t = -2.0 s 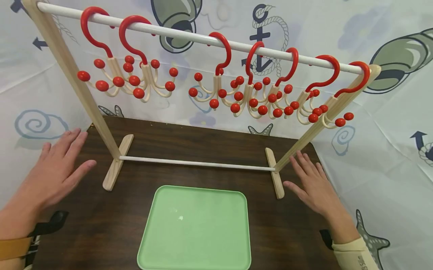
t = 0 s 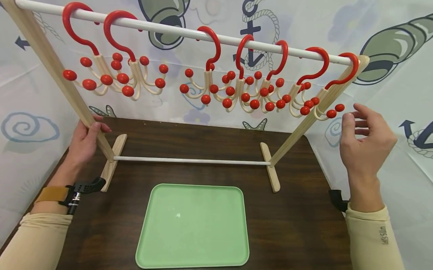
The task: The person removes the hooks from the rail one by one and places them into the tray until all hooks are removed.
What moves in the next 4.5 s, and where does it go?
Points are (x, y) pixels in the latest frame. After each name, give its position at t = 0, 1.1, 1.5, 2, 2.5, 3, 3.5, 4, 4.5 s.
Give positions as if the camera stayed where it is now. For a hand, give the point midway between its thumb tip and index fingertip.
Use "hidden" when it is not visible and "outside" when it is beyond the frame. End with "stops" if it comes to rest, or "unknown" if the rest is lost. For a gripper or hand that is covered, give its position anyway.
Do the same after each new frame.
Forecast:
red and cream multi-prong hook: (322, 94) (322, 94) (323, 94) (326, 91) (330, 90) (337, 94) (339, 103) (348, 110) (347, 103)
right hand: (345, 107) (340, 74) (339, 73) (345, 67) (352, 67) (359, 73) (366, 83) (374, 94) (374, 94)

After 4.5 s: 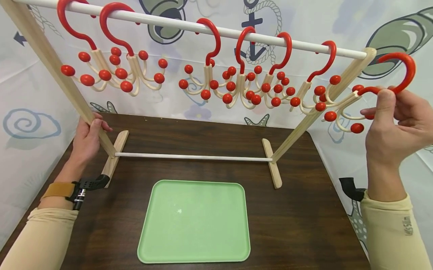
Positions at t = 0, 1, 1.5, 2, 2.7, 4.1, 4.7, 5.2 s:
red and cream multi-prong hook: (352, 98) (355, 129) (303, 168) (269, 183) (238, 195) (234, 195) (235, 196) (232, 198)
right hand: (380, 88) (390, 116) (321, 154) (275, 173) (236, 190) (232, 195) stops

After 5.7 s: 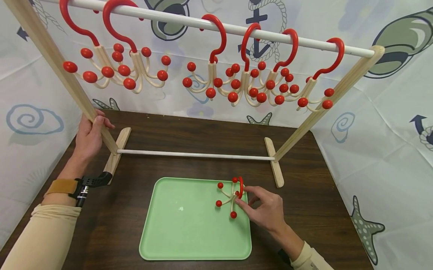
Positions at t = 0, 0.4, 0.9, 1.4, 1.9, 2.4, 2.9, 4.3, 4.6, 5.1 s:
red and cream multi-prong hook: (311, 84) (311, 84) (311, 84) (311, 84) (311, 84) (311, 84) (311, 83) (316, 84) (321, 84) (326, 81)
right hand: (234, 196) (240, 193) (274, 166) (331, 111) (336, 74) (334, 65) (331, 61) (335, 56) (343, 57) (351, 53)

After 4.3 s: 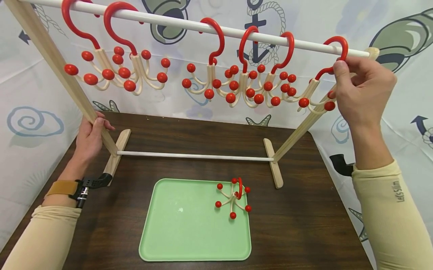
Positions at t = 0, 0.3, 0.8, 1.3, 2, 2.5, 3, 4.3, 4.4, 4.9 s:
red and cream multi-prong hook: (313, 86) (318, 85) (323, 82) (326, 95) (319, 120) (294, 147) (263, 174) (244, 217) (243, 217) (239, 218)
right hand: (331, 58) (338, 59) (346, 55) (350, 69) (341, 99) (308, 132) (270, 165) (243, 215) (242, 216) (237, 221)

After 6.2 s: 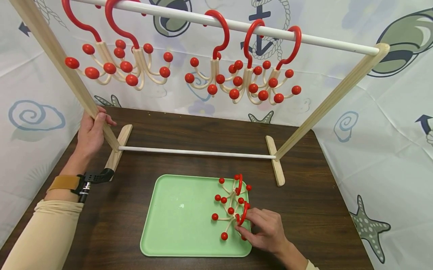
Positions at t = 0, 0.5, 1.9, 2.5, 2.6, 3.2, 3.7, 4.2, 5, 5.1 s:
red and cream multi-prong hook: (275, 74) (275, 74) (275, 74) (275, 74) (275, 74) (275, 74) (274, 72) (277, 76) (289, 75) (291, 76)
right hand: (233, 224) (235, 226) (299, 127) (300, 79) (297, 73) (290, 51) (289, 51) (290, 48) (303, 42) (307, 42)

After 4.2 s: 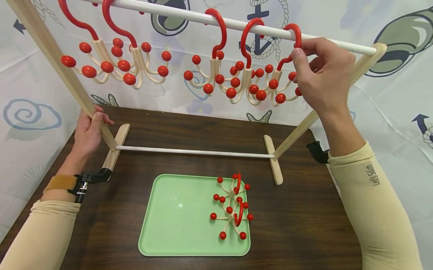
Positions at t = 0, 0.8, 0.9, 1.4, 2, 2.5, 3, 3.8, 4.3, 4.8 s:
red and cream multi-prong hook: (276, 76) (288, 75) (290, 75) (304, 71) (299, 76) (297, 78) (296, 78) hidden hidden hidden
red and cream multi-prong hook: (247, 74) (250, 75) (250, 75) (258, 75) (262, 76) (266, 77) (266, 77) (266, 77) hidden hidden
red and cream multi-prong hook: (214, 65) (214, 65) (214, 65) (233, 68) (236, 66) (236, 69) (236, 69) (236, 69) (237, 67) (234, 49)
right hand: (289, 48) (302, 42) (306, 42) (325, 33) (315, 53) (317, 59) (326, 55) (241, 43) (237, 36) (236, 20)

